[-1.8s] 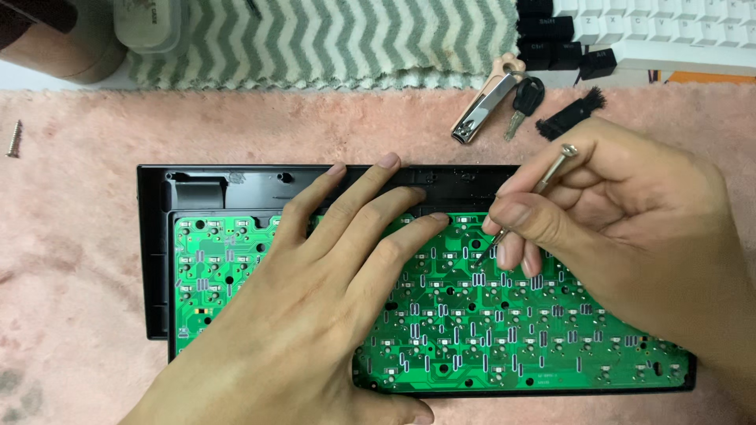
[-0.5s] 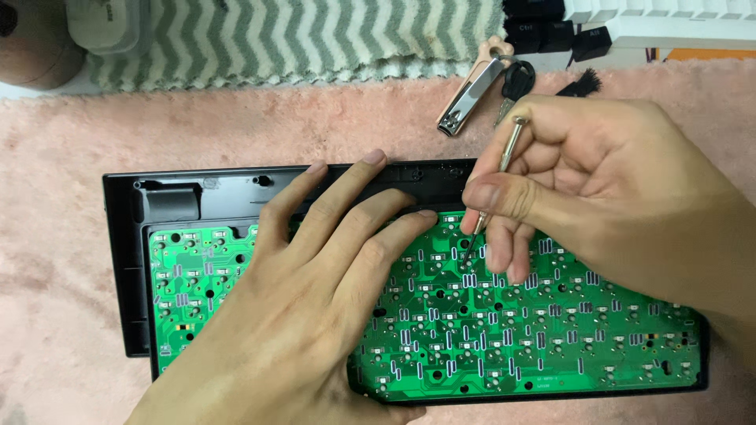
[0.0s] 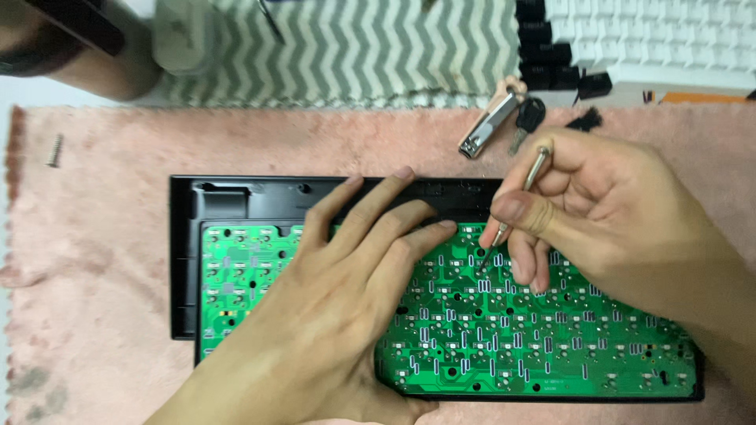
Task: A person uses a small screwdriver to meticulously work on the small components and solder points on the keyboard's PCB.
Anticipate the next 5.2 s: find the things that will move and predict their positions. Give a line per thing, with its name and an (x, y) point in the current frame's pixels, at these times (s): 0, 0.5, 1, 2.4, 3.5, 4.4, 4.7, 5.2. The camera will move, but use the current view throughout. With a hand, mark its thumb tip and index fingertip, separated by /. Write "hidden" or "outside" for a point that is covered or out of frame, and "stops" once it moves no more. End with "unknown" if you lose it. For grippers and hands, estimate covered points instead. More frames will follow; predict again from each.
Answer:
small silver screwdriver: (516, 207) (538, 213) (531, 220) (536, 108) (541, 155) (513, 188) stops
pink nail clipper with key attached: (494, 120) (494, 120) (494, 120) (493, 129) (507, 190) (496, 201) stops
green keyboard circuit board in black frame: (446, 311) (446, 311) (446, 311) (438, 310) (472, 311) (465, 310) stops
left hand: (460, 416)/(452, 229) outside/(444, 237) outside/(446, 238) outside/(440, 229) outside/(442, 257) outside/(398, 316) outside/(390, 318) outside/(382, 323)
right hand: (489, 200)/(506, 224) (527, 212)/(524, 226) (509, 216)/(509, 232) (493, 119)/(507, 110) (533, 219)/(496, 189) (520, 225)/(485, 199) (518, 222)/(492, 194) (516, 225)/(491, 197)

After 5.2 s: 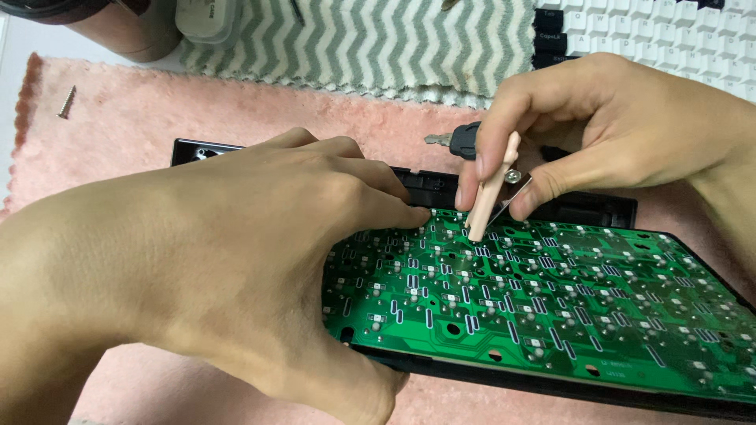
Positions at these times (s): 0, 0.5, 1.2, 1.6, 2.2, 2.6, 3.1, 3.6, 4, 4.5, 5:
small silver screwdriver: (514, 175) (522, 165) (553, 177) (563, 161) (583, 148) (596, 139) (578, 81) (669, 147) outside (682, 258) (624, 294)
pink nail clipper with key attached: (493, 187) (492, 189) (490, 205) (512, 159) (540, 166) (549, 155) (533, 100) (463, 109) stops
green keyboard circuit board in black frame: (449, 290) (451, 292) (452, 292) (428, 288) (431, 345) (427, 345) (438, 316) (433, 278) (428, 253) (438, 250) (434, 250)
left hand: (397, 400)/(365, 295) (400, 403)/(366, 300) (369, 415)/(420, 245) (379, 398)/(428, 219) outside/(404, 318) outside/(393, 317) outside/(414, 296) (386, 405)/(426, 267) (396, 375)/(432, 236) (390, 358)/(434, 230) (428, 334)/(453, 232)
right hand: (509, 214)/(488, 182) (494, 214)/(483, 187) (498, 235)/(468, 215) (519, 207)/(504, 139) (548, 207)/(545, 156) (553, 192)/(558, 143) (495, 123)/(505, 49) (523, 118)/(527, 85) outside/(675, 210) (601, 246)/(593, 219) (564, 272)/(562, 245)

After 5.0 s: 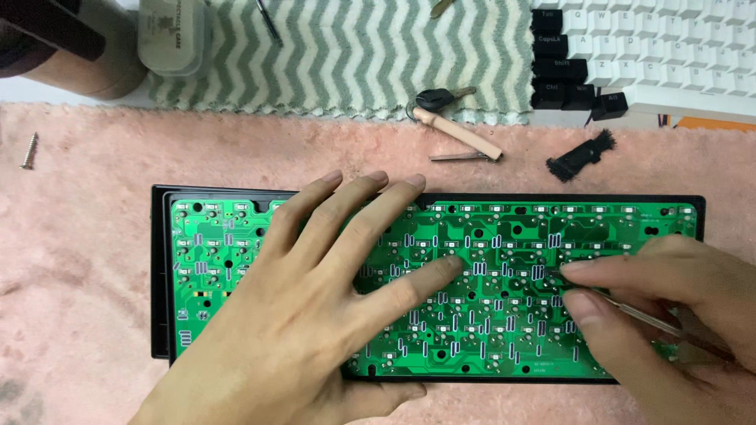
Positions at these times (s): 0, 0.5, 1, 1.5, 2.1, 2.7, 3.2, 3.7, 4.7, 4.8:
small silver screwdriver: (638, 316) (599, 306) (623, 301) (639, 301) (606, 314) (562, 307) (573, 302) (550, 307) stops
left hand: (439, 391)/(457, 270) (455, 389)/(482, 255) (470, 395)/(499, 263) (484, 398)/(515, 256) (462, 405)/(478, 258) (455, 409)/(478, 258) (464, 408)/(491, 264) (462, 402)/(493, 275) (460, 402)/(498, 268) (457, 403)/(496, 268)
right hand: (573, 293)/(569, 265) (545, 278)/(530, 256) (567, 266)/(559, 250) (578, 265)/(567, 250) (553, 297)/(538, 257) (523, 287)/(511, 273) (535, 283)/(525, 271) (519, 282)/(506, 275) (515, 279)/(502, 275) (513, 281)/(500, 271)

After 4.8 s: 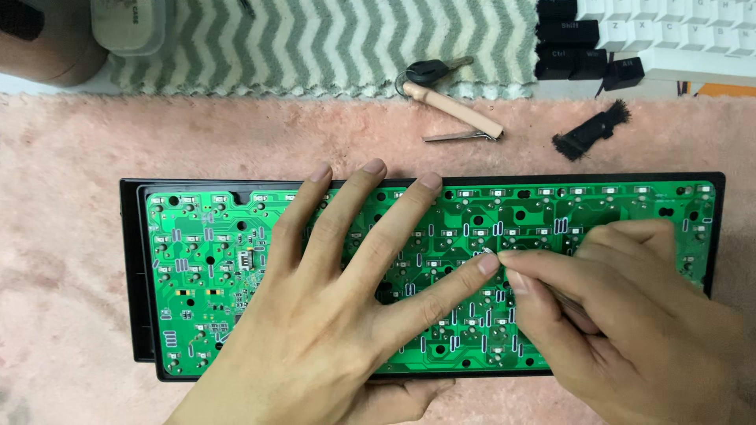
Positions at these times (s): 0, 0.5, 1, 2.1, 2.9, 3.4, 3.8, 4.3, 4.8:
left hand: (459, 405)/(500, 256) (464, 401)/(500, 257) (463, 394)/(496, 257) (455, 394)/(488, 249) (462, 391)/(490, 253) (462, 394)/(490, 253) (465, 389)/(487, 252) stops
right hand: (518, 268)/(504, 258) (519, 269)/(506, 260) (518, 277)/(503, 264) (523, 289)/(504, 257) (506, 274)/(485, 258) (509, 272)/(491, 257) (512, 266)/(492, 259) (509, 272)/(489, 256) (507, 277)/(491, 257)

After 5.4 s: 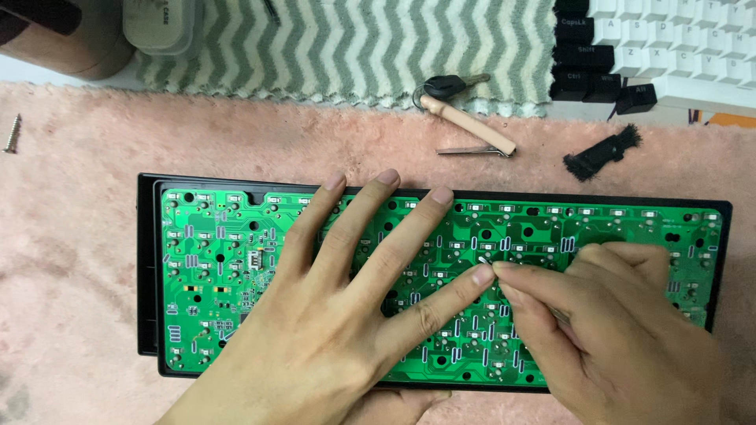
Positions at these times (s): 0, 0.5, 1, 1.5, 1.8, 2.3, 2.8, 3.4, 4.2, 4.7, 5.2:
small silver screwdriver: (550, 309) (552, 310) hidden hidden hidden (571, 309) hidden hidden hidden hidden hidden
left hand: (465, 408)/(500, 266) (467, 410)/(497, 267) (448, 419)/(418, 194) (452, 407)/(418, 190) (450, 401)/(418, 190) (448, 417)/(423, 189) (452, 413)/(419, 194) (445, 415)/(412, 196) (440, 412)/(412, 196) (446, 421)/(412, 194) (447, 419)/(415, 198)
right hand: (513, 294)/(498, 262) (517, 282)/(503, 272) (517, 288)/(503, 274) (512, 289)/(500, 270) (511, 284)/(497, 271) (534, 269)/(517, 256) (515, 265)/(501, 274) (525, 268)/(492, 266) (524, 264)/(500, 270) (517, 281)/(512, 287) (521, 278)/(508, 276)

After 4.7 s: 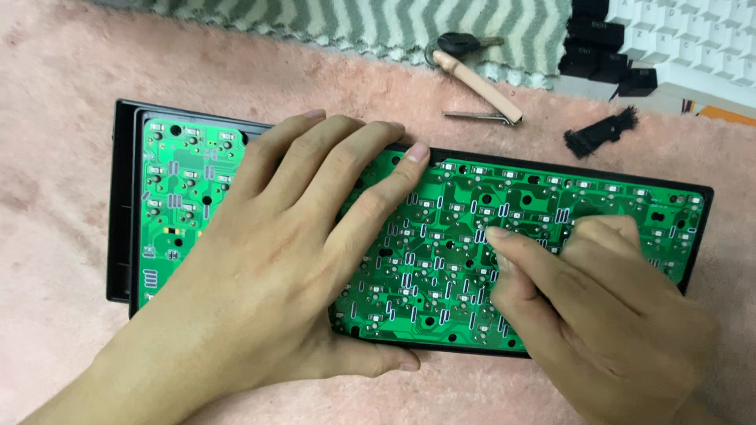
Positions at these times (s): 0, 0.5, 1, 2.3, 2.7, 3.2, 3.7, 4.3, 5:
small silver screwdriver: hidden hidden hidden hidden hidden hidden hidden (748, 174) (658, 111)
green keyboard circuit board in black frame: (413, 248) (413, 248) (413, 248) (413, 248) (413, 248) (413, 248) (413, 248) (413, 248) (447, 301)
small black brush: (600, 131) (600, 131) (600, 131) (600, 131) (600, 131) (600, 131) (600, 131) (600, 131) (633, 126)
left hand: (432, 380)/(423, 150) (434, 377)/(425, 154) (434, 378)/(426, 152) (429, 377)/(426, 152) (431, 377)/(423, 155) (434, 377)/(425, 151) (434, 378)/(426, 155) (391, 362)/(446, 161) outside/(468, 226)
right hand: (514, 248)/(508, 255) (518, 246)/(504, 244) (519, 247)/(525, 270) (513, 253)/(500, 230) (518, 249)/(523, 268) (518, 252)/(510, 257) (517, 251)/(498, 233) outside/(733, 139) (641, 137)/(626, 124)

